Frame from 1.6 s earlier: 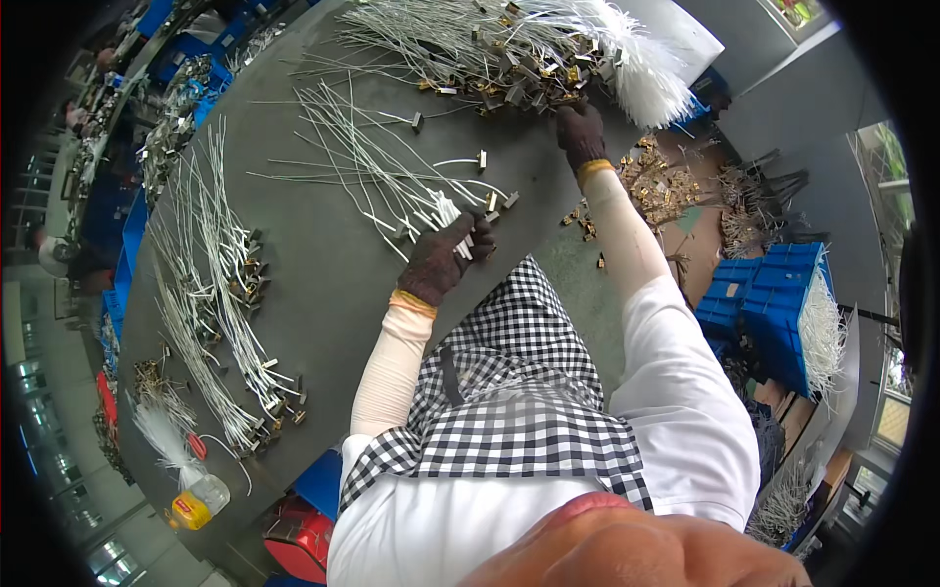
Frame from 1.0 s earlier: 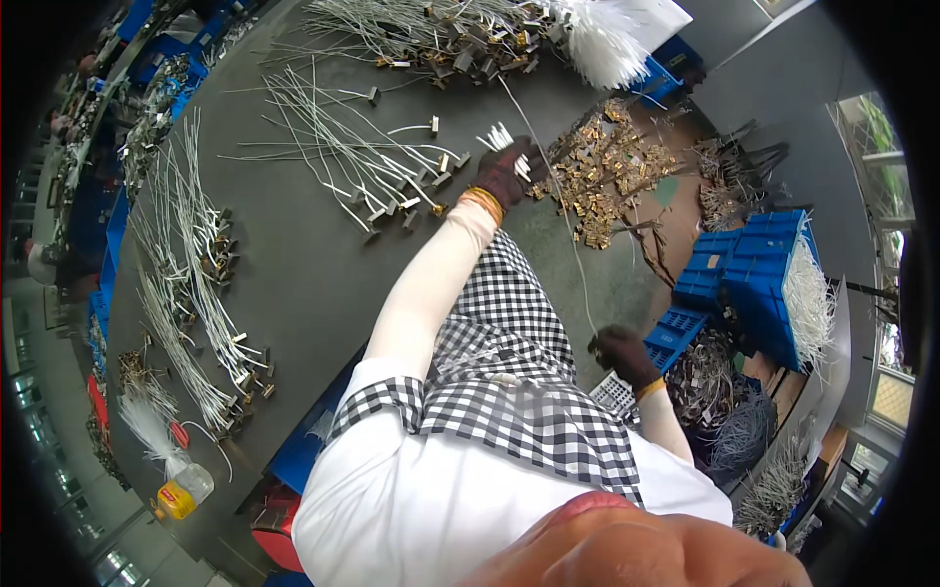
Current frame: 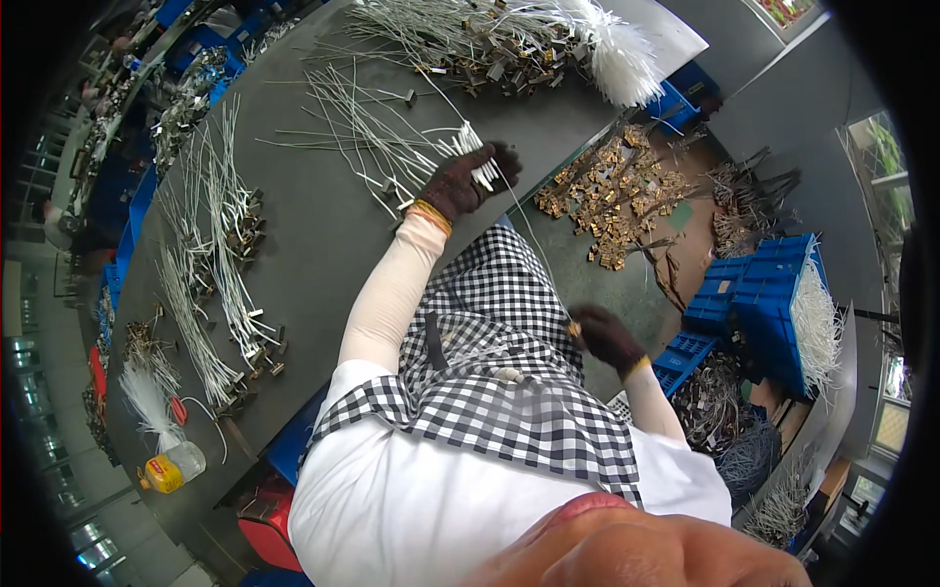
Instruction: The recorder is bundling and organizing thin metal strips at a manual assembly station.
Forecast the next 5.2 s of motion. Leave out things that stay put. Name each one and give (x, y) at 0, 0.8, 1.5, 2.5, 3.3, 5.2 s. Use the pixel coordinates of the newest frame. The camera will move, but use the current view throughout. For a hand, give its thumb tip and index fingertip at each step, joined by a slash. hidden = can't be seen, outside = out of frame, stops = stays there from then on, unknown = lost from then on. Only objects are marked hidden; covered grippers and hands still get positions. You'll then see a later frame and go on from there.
bunch of short white sleeves: (474, 153) (394, 194) (440, 187) (464, 191) (463, 128) (371, 198)
thin metal wire with brass fitting: (511, 194) (419, 140) hidden hidden hidden hidden
left hand: (488, 148)/(503, 147) (418, 181)/(426, 174) (456, 181)/(473, 177) (499, 207)/(496, 189) (484, 128)/(488, 121) (391, 183)/(407, 179)
right hand: (582, 321)/(570, 313) (490, 159)/(490, 153) (537, 94)/(545, 90) (530, 102)/(540, 100) (599, 359)/(593, 351) (532, 121)/(544, 109)

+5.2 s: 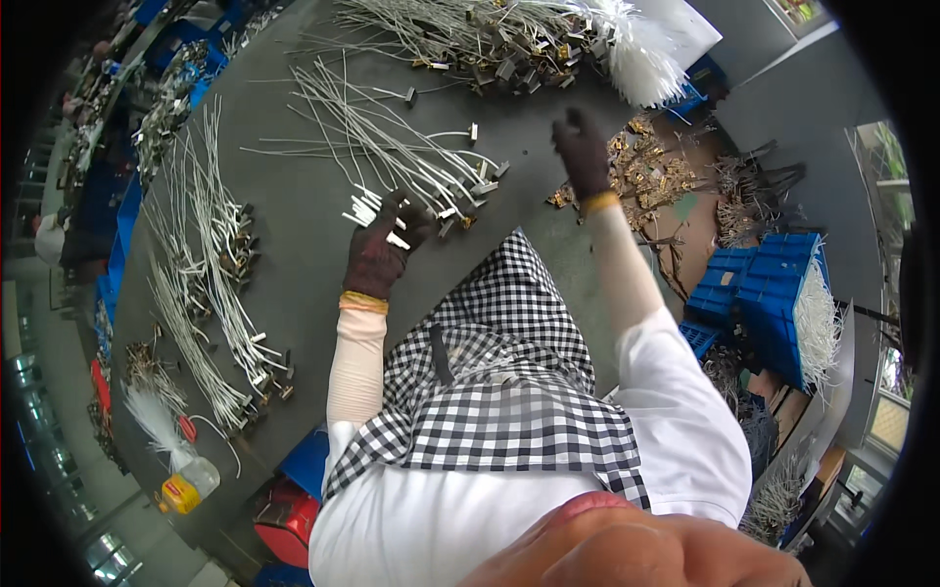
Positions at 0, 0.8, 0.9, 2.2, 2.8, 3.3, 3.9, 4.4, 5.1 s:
bunch of short white sleeves: (373, 217) (542, 158) (540, 156) (389, 138) (442, 200) (434, 231) (405, 186) (369, 192) (520, 193)
thin metal wire with brass fitting: hidden (597, 202) (591, 214) (527, 230) (488, 200) (406, 170) (383, 145) hidden hidden
left hand: (394, 201)/(411, 194) (555, 152)/(561, 151) (559, 149)/(565, 147) (403, 122)/(421, 113) (456, 172)/(478, 169) (451, 211)/(479, 197) (450, 209)/(459, 184) (388, 182)/(404, 180) (542, 194)/(551, 194)
right hand: (546, 126)/(558, 112) (622, 334)/(613, 335) (620, 355)/(612, 356) (616, 358)/(608, 362) (567, 309)/(558, 304) (499, 262)/(490, 248) (449, 210)/(440, 191) (561, 81)/(574, 79) (606, 269)/(599, 272)

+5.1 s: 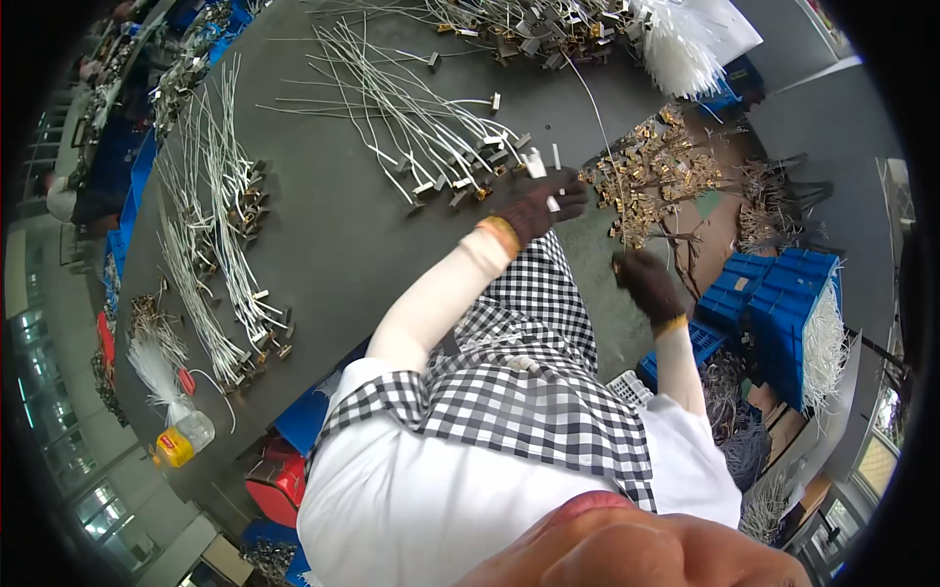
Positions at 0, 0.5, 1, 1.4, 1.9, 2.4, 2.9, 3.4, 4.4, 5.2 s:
bunch of short white sleeves: (540, 170) (497, 120) (456, 120) (524, 214) (444, 187) (439, 176) (492, 150) (493, 133) (415, 106) (413, 106)
thin metal wire with brass fitting: (605, 139) (581, 229) (564, 228) (531, 164) (439, 113) hidden hidden hidden hidden hidden
thin metal wire with brass fitting: hidden hidden hidden hidden hidden hidden (490, 83) (560, 192) (555, 226) (552, 229)
left hand: (564, 173)/(572, 175) (532, 125)/(541, 114) (474, 106)/(490, 101) (551, 222)/(565, 215) (480, 199)/(485, 176) (468, 173)/(483, 164) (521, 148)/(534, 143) (520, 128)/(535, 134) (428, 87)/(444, 81) (431, 86)/(447, 82)
right hand: (621, 259)/(614, 260) (610, 380)/(605, 380) (614, 371)/(610, 370) (580, 299)/(575, 286) (516, 182)/(515, 153) (560, 51)/(555, 26) (558, 190)/(555, 188) (611, 322)/(610, 328) (617, 380)/(616, 367) (613, 372)/(613, 371)

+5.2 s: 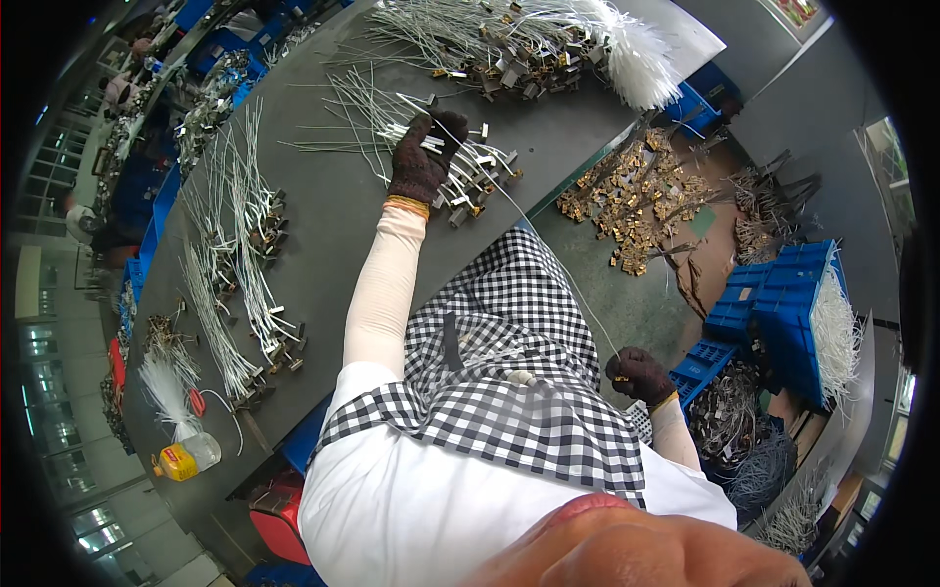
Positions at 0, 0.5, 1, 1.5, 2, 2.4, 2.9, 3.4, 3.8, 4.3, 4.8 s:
bunch of short white sleeves: (411, 135) (408, 137) (407, 142) (463, 218) (383, 204) (406, 197) (482, 167) (448, 130) (431, 129) (475, 196) (429, 221)
thin metal wire with brass fitting: (538, 232) (530, 228) (524, 224) (447, 150) (423, 129) hidden hidden hidden hidden hidden hidden
thin metal wire with brass fitting: hidden hidden hidden hidden hidden hidden (480, 121) (532, 226) (528, 224) (491, 172) (420, 166)
left hand: (425, 117)/(438, 113) (426, 117)/(443, 111) (423, 125)/(439, 119) (497, 220)/(504, 194) (406, 190)/(415, 182) (425, 184)/(438, 181) (502, 161)/(512, 157) (453, 113)/(467, 109) (446, 114)/(460, 106) (484, 177)/(510, 171) (469, 219)/(478, 209)
right hand: (616, 373)/(617, 373) (615, 358)/(612, 360) (609, 351)/(604, 352) (510, 219)/(495, 200) (492, 160)/(492, 149) (498, 83)/(505, 60) (566, 205)/(569, 199) (634, 357)/(626, 351) (644, 351)/(634, 347) (585, 302)/(572, 290) (485, 231)/(470, 217)

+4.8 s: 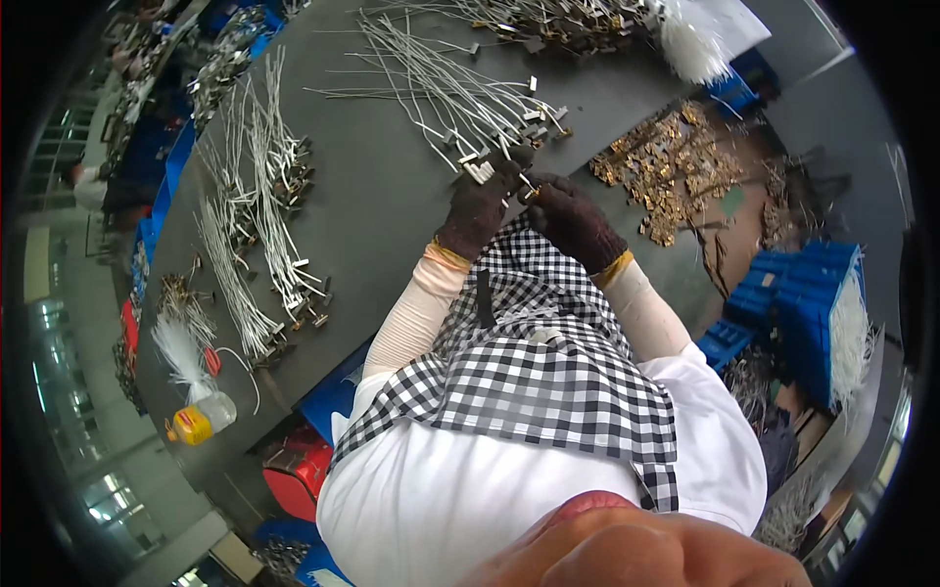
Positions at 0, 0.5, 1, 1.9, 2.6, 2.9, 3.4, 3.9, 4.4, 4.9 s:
bunch of short white sleeves: (480, 173) (456, 135) (458, 85) (377, 173) (363, 179) (357, 170) (363, 149) (335, 174) (451, 142) (463, 161)
bundle of sleeved metal wires: (455, 91) (455, 91) (455, 91) (380, 148) (365, 163) (375, 160) (349, 153) (302, 176) (319, 172) (319, 172)
thin metal wire with brass fitting: (473, 114) (461, 115) (452, 78) hidden hidden hidden hidden hidden hidden hidden
thin metal wire with brass fitting: (414, 34) (414, 34) (414, 34) (414, 34) (419, 57) (368, 118) hidden hidden hidden hidden
left hand: (524, 174)/(533, 164) (485, 123)/(501, 130) (467, 76)/(474, 80) (385, 164)/(381, 175) (368, 178)/(362, 174) (360, 172)/(356, 172) (359, 153)/(355, 151) (346, 171)/(351, 175) (462, 164)/(473, 171) (470, 160)/(485, 168)
right hand: (539, 188)/(522, 172) (535, 184)/(531, 157) (520, 134)/(519, 119) (395, 161)/(405, 152) (484, 99)/(483, 91) (401, 200)/(405, 180) (358, 209)/(360, 177) (372, 183)/(365, 162) (447, 149)/(436, 149) (540, 58)/(547, 39)

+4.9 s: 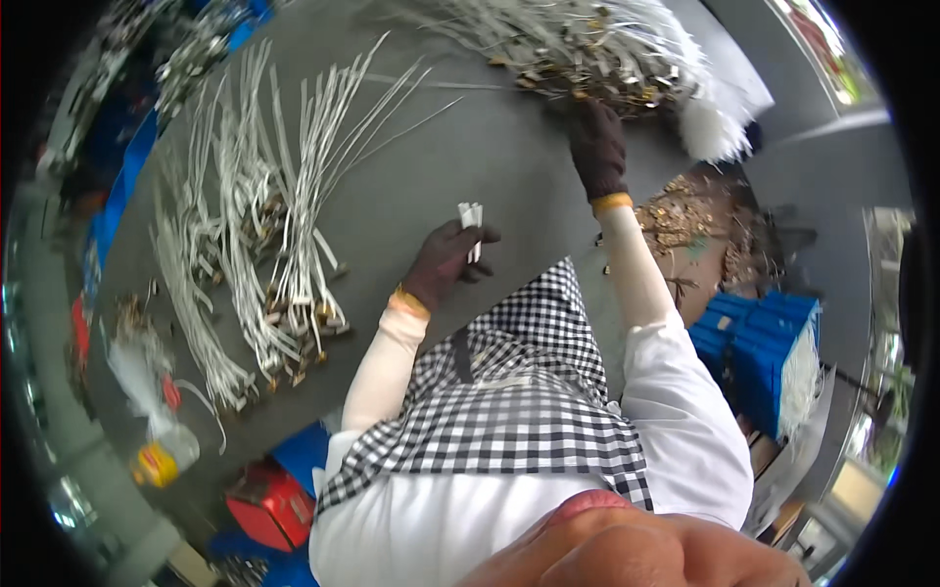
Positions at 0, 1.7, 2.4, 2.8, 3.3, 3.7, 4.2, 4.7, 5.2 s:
bunch of short white sleeves: (472, 226) (600, 172) (542, 133) (513, 117) (530, 166) (542, 225) (500, 191) (503, 191) (575, 155)
thin metal wire with brass fitting: hidden (621, 165) (617, 291) (601, 292) (573, 229) (538, 159) (532, 111) stops
left hand: (481, 228)/(493, 235) (610, 189)/(612, 188) (555, 145)/(563, 146) (523, 118)/(526, 117) (537, 171)/(549, 170) (555, 248)/(559, 242) (515, 204)/(515, 207) (513, 200)/(521, 196) (593, 186)/(592, 170)
right hand: (570, 119)/(583, 98) (594, 284)/(588, 280) (618, 386)/(615, 391) (619, 394)/(620, 402) (598, 360)/(597, 345) (561, 258)/(557, 230) (574, 199)/(580, 176) (589, 118)/(603, 110) (610, 211)/(609, 192)

